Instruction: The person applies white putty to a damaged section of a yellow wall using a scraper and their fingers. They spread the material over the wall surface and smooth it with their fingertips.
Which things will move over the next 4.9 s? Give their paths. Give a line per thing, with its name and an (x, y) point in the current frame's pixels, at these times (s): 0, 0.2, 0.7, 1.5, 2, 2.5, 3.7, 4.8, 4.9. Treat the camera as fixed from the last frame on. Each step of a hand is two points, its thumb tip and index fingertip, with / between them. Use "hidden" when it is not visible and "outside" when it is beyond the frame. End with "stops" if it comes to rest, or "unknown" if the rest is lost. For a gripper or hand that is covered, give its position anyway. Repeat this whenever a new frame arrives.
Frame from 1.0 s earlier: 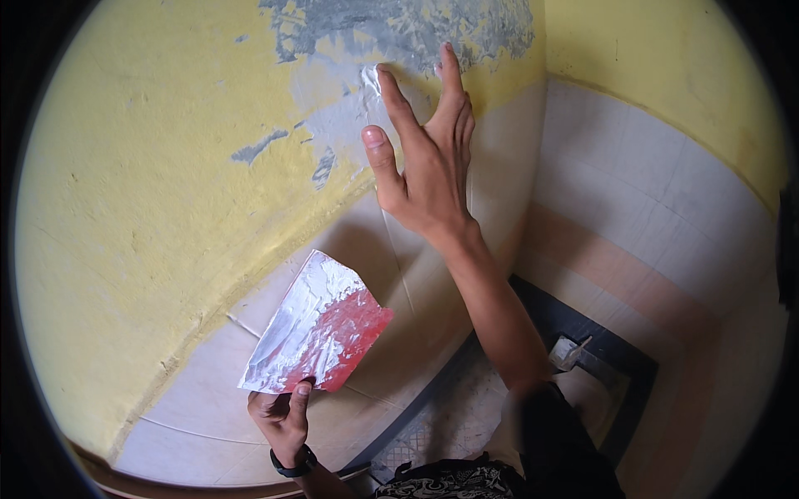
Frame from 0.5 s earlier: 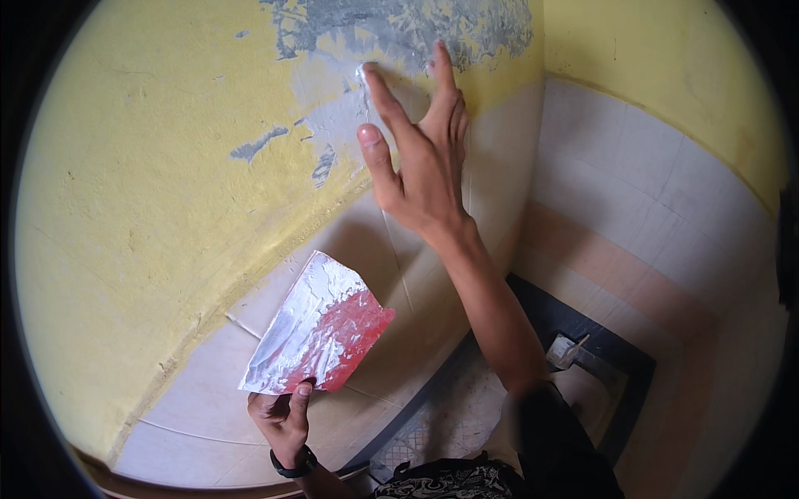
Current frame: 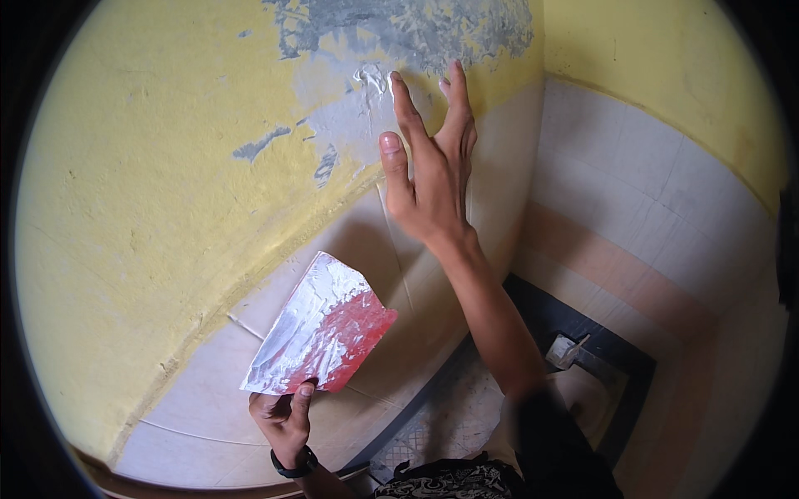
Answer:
red putty scraper: (321, 327) (321, 329) (320, 327) (318, 327) (319, 327) (318, 326) (343, 269) (403, 42) (394, 53)
left hand: (309, 383)/(306, 377) (308, 383)/(305, 377) (309, 383)/(306, 377) (307, 382)/(303, 375) (307, 381)/(304, 375) (306, 380)/(303, 376) (336, 353)/(340, 345) (359, 385)/(334, 339) (359, 386)/(334, 340)
right hand: (380, 142)/(394, 86) (367, 144)/(382, 88) (364, 146)/(376, 90) (362, 141)/(366, 87) (366, 129)/(375, 70) (364, 131)/(376, 69) (432, 277)/(474, 191) (427, 82)/outside (423, 90)/outside

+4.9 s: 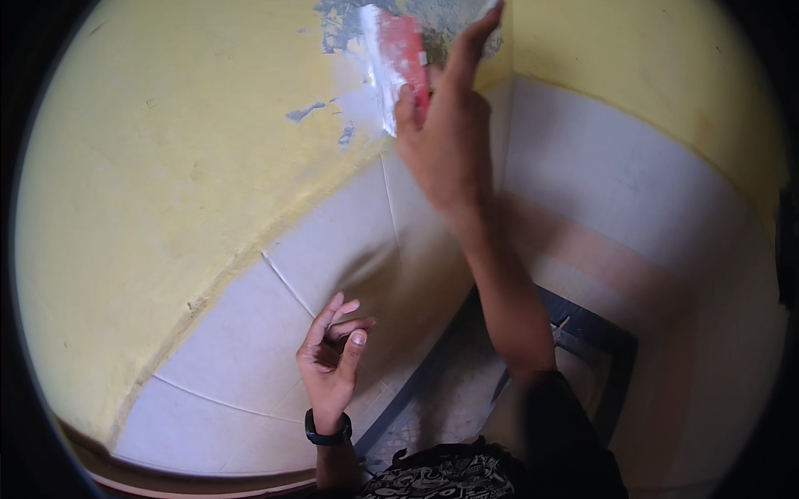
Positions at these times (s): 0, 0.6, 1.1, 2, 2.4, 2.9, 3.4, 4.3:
red putty scraper: (396, 65) (370, 246) (357, 260) (330, 275) (335, 278) (347, 287) (337, 290) (401, 119)
left hand: (363, 333)/(339, 296) (350, 333)/(351, 305) (332, 317)/(335, 302) (339, 321)/(333, 300) (321, 321)/(320, 313) (330, 332)/(330, 325) (321, 332)/(323, 327) (362, 267)/(340, 235)
right hand: (414, 89)/(498, 18) (405, 274)/(461, 229) (464, 228)/(478, 194) (332, 300)/(324, 242) (388, 100)/(364, 75) (340, 116)/(320, 89) (330, 119)/(317, 82) (426, 146)/(481, 102)

